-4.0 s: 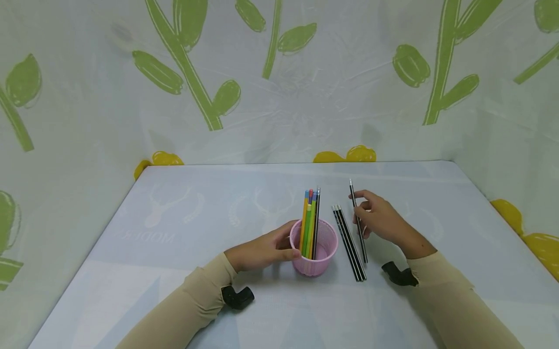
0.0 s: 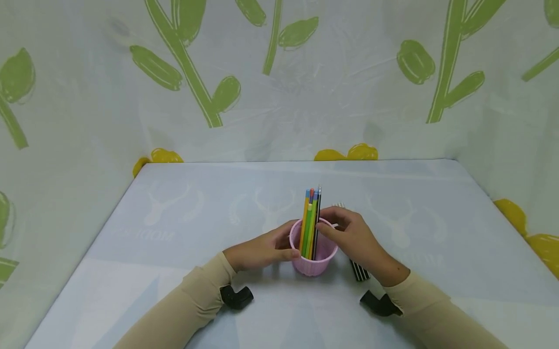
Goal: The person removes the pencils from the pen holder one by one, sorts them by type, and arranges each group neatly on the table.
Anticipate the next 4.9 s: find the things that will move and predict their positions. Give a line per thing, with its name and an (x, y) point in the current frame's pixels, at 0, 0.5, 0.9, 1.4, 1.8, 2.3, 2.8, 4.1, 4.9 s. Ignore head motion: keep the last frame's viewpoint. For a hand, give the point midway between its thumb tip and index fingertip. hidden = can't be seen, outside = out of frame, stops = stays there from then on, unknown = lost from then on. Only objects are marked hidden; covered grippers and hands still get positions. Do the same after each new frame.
black-and-white striped pencil: (317, 224) (319, 222) (320, 223) (325, 220) (329, 217) (346, 204) (374, 189) (362, 214) (362, 233)
right hand: (313, 222) (316, 221) (318, 221) (322, 218) (327, 213) (345, 197) (373, 180) (356, 199) (354, 219)

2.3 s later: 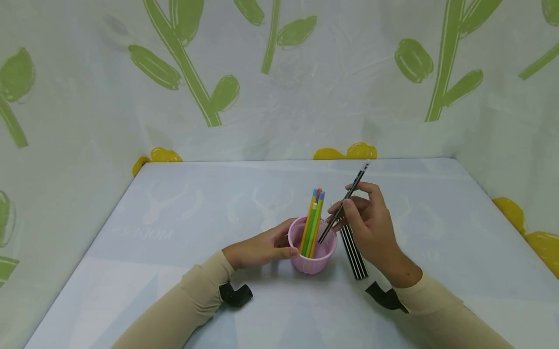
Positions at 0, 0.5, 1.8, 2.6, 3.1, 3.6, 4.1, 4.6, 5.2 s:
black-and-white striped pencil: (344, 203) (371, 187) (360, 213) (360, 232) (361, 237) (362, 237) (360, 237) (360, 237) hidden
right hand: (343, 196) (371, 179) (355, 198) (352, 218) (352, 223) (351, 225) (349, 222) (342, 214) (325, 216)

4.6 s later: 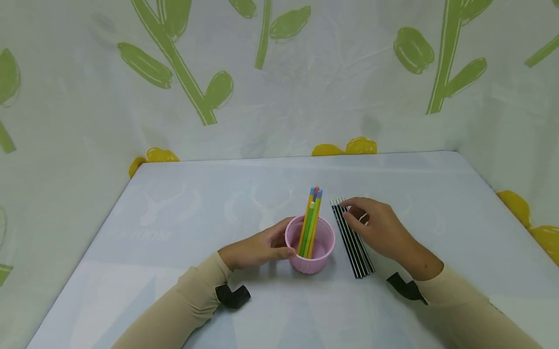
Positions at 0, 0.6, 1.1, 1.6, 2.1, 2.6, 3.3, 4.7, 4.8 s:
left hand: (303, 235) (303, 236) (303, 237) (298, 223) (308, 203) (310, 213) (306, 215) stops
right hand: (340, 212) (321, 215) (307, 237) stops

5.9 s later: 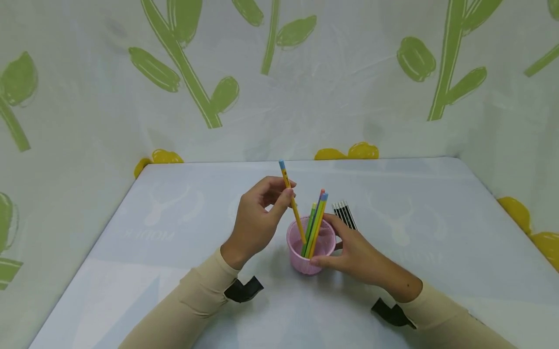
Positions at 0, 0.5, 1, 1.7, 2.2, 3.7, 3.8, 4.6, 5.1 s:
yellow pencil with blue cap: (293, 203) (277, 195) (276, 206) (272, 231) (269, 237) stops
left hand: (292, 190) (271, 172) (274, 179) (275, 204) (270, 211) (275, 195) (278, 194) (312, 210) (313, 216)

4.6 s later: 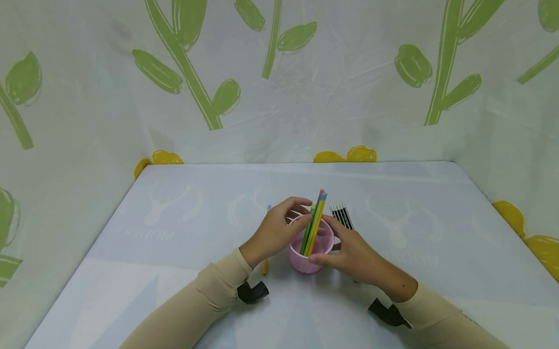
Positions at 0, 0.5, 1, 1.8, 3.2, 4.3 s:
short green pencil: (307, 230) (307, 230) (306, 229) (296, 216) (265, 218) (264, 234)
left hand: (311, 211) (312, 216) (310, 215) (296, 198) (266, 192) (268, 212)

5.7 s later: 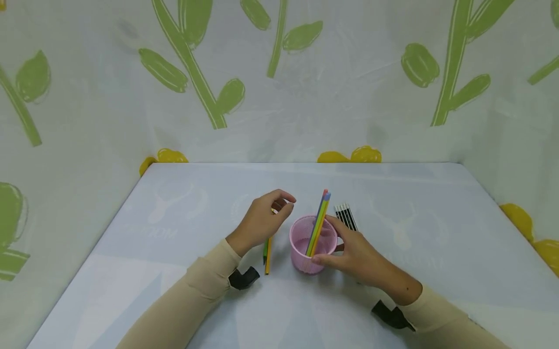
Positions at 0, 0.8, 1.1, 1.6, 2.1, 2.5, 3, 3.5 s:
left hand: (293, 204) (310, 218) (314, 217) (320, 214) (317, 217) stops

